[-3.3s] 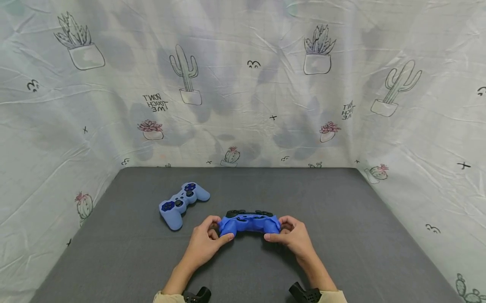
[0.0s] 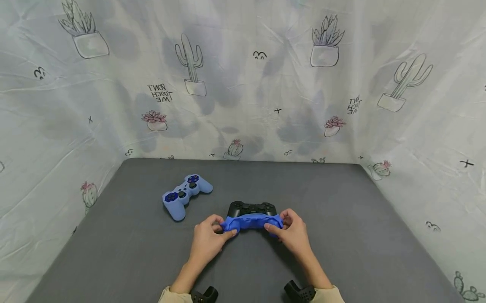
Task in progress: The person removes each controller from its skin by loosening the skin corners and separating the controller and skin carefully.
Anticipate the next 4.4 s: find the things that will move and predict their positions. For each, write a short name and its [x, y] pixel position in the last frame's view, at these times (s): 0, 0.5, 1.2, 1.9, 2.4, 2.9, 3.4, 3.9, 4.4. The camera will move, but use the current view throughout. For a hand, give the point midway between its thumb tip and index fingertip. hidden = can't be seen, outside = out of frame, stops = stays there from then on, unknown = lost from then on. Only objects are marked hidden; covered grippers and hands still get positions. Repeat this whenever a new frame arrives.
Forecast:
bright blue silicone controller skin: [253, 221] [254, 221] [256, 225] [253, 225] [254, 227] [255, 230] stops
right hand: [271, 226] [271, 225] [269, 228] [264, 228] [264, 231] [265, 233] [265, 234] [264, 234] [263, 237]

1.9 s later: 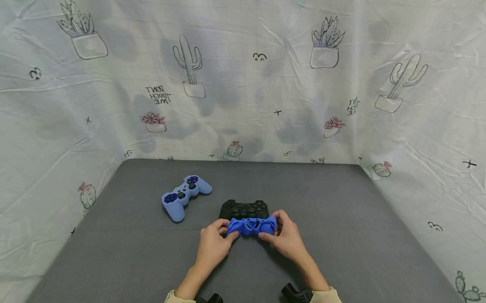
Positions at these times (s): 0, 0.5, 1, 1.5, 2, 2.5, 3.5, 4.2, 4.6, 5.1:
bright blue silicone controller skin: [252, 226] [253, 229] [254, 231] [254, 232] [253, 233] [253, 234] [255, 240] [248, 235] [245, 232] [241, 228]
left hand: [234, 232] [234, 234] [234, 236] [234, 236] [234, 236] [233, 234] [239, 240] [227, 228] [221, 226] [217, 225]
right hand: [263, 230] [263, 233] [264, 235] [264, 236] [263, 236] [262, 239] [261, 248] [260, 243] [258, 240] [258, 233]

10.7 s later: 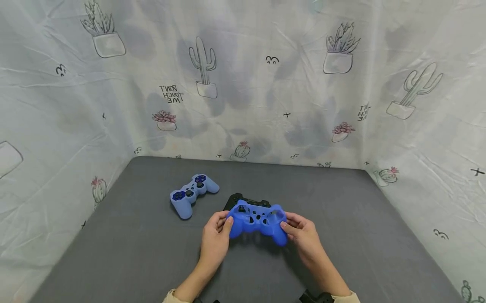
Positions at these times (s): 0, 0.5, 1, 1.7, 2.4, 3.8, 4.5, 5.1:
bright blue silicone controller skin: [257, 219] [283, 208] [296, 191] [299, 191] [292, 191] stops
left hand: [230, 217] [257, 208] [274, 191] [278, 189] [270, 190] [260, 189] [220, 207] [221, 209]
right hand: [279, 221] [303, 206] [316, 190] [316, 192] [312, 193] [316, 196] [292, 211] [276, 217]

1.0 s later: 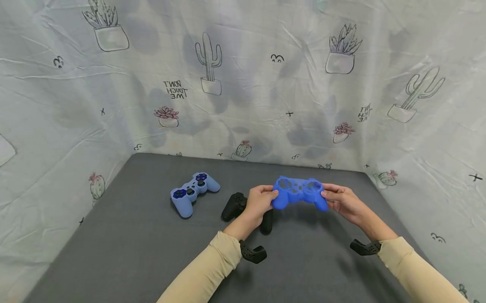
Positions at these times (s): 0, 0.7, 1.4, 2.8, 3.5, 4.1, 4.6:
left hand: [277, 190] [280, 189] [272, 189] [262, 189] [222, 206] stops
right hand: [319, 190] [318, 192] [314, 194] [318, 197] [295, 211] [278, 217] [275, 218]

